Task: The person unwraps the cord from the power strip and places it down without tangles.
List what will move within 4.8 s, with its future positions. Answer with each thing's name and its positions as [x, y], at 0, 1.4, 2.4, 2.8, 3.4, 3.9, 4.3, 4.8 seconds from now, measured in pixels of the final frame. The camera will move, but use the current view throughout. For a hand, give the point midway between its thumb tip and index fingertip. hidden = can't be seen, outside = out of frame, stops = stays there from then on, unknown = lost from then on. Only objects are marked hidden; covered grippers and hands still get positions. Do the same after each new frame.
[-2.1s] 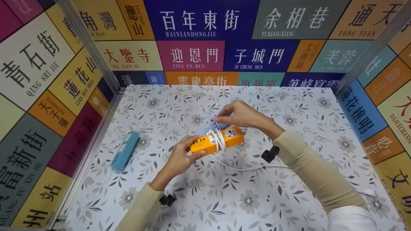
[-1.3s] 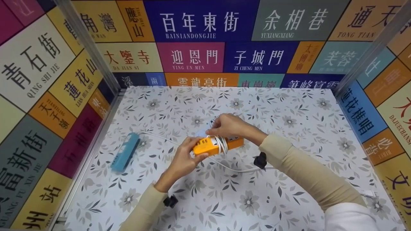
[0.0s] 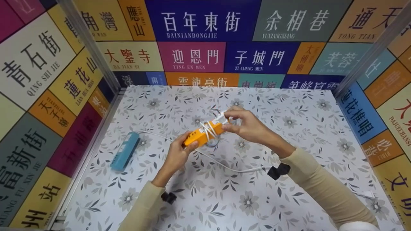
orange power strip with white cord: [205, 133] [203, 126] [204, 126] [200, 124] [194, 120] [193, 121] [196, 124] [202, 128]
left hand: [201, 134] [195, 129] [196, 129] [191, 127] [186, 124] [184, 125] [187, 126] [192, 129]
right hand: [224, 119] [255, 140] [268, 117] [271, 129] [268, 154] [265, 161] [270, 160] [267, 163]

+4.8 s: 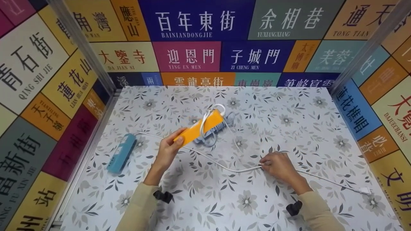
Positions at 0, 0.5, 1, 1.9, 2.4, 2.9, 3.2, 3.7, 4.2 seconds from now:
orange power strip with white cord: [198, 128] [201, 129] [206, 131] [197, 126] [188, 122] stops
left hand: [189, 130] [192, 130] [196, 132] [188, 128] [179, 126] stops
right hand: [265, 161] [243, 154] [248, 139] [267, 140] [267, 157] [265, 169] [260, 167] [241, 157] [229, 156]

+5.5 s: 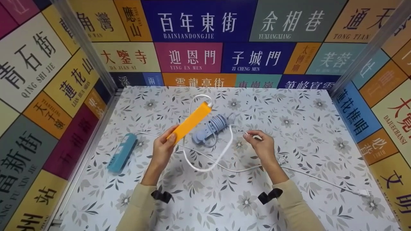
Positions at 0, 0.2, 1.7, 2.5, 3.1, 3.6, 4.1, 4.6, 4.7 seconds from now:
orange power strip with white cord: [190, 123] [189, 122] [155, 134] [139, 137] [141, 139] [142, 142] stops
left hand: [181, 127] [179, 126] [148, 134] [136, 142] [141, 144] [142, 151] [142, 149] [152, 143] [154, 143]
right hand: [249, 131] [253, 135] [298, 142] [277, 156] [277, 162] [276, 163] [277, 163] stops

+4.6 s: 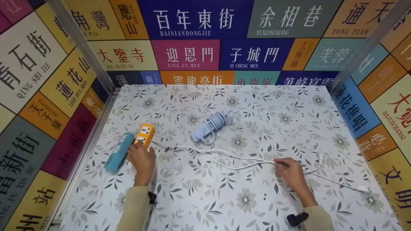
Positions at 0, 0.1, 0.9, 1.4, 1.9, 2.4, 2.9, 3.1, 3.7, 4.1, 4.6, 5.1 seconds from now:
pale lavender-blue power strip with matching cord: [208, 127] [208, 127] [208, 127] [208, 127] [208, 127] [208, 127] [208, 127] [208, 127] [210, 126] [210, 129] [218, 132] [222, 132]
left hand: [150, 142] [153, 141] [172, 141] [183, 139] [193, 135] [195, 134] [199, 133] [201, 132] [204, 131] [206, 132] [213, 135] [215, 135]
right hand: [279, 160] [278, 159] [270, 154] [257, 148] [246, 142] [237, 137] [230, 135] [229, 134] [224, 134] [222, 130] [216, 132] [214, 135]

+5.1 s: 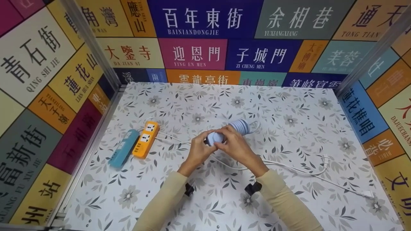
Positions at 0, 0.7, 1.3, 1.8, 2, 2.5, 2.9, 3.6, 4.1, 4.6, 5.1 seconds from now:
pale lavender-blue power strip with matching cord: [227, 132] [228, 133] [229, 133] [216, 131] [214, 129] [212, 131] [212, 130] [216, 131] [219, 136] stops
left hand: [220, 134] [221, 136] [222, 136] [210, 133] [207, 132] [207, 132] [205, 133] [206, 135] [209, 138] stops
right hand: [219, 134] [221, 135] [222, 135] [230, 124] [226, 124] [229, 121] [234, 117] [242, 116] [251, 98] [265, 95] [266, 109]

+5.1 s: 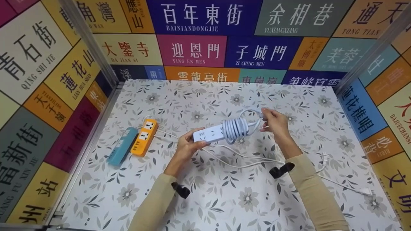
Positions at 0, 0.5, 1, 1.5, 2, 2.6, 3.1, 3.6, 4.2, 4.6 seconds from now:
pale lavender-blue power strip with matching cord: [220, 132] [217, 128] [216, 127] [215, 128] [213, 126] [211, 125] [213, 127] [216, 135] [214, 134] [206, 122]
left hand: [209, 133] [206, 130] [205, 130] [205, 130] [203, 129] [201, 128] [202, 129] [205, 134] [202, 134] [196, 127]
right hand: [266, 107] [262, 134] [259, 147] [258, 149] [257, 152] [258, 152] [263, 135] [274, 109] [289, 103] [288, 123]

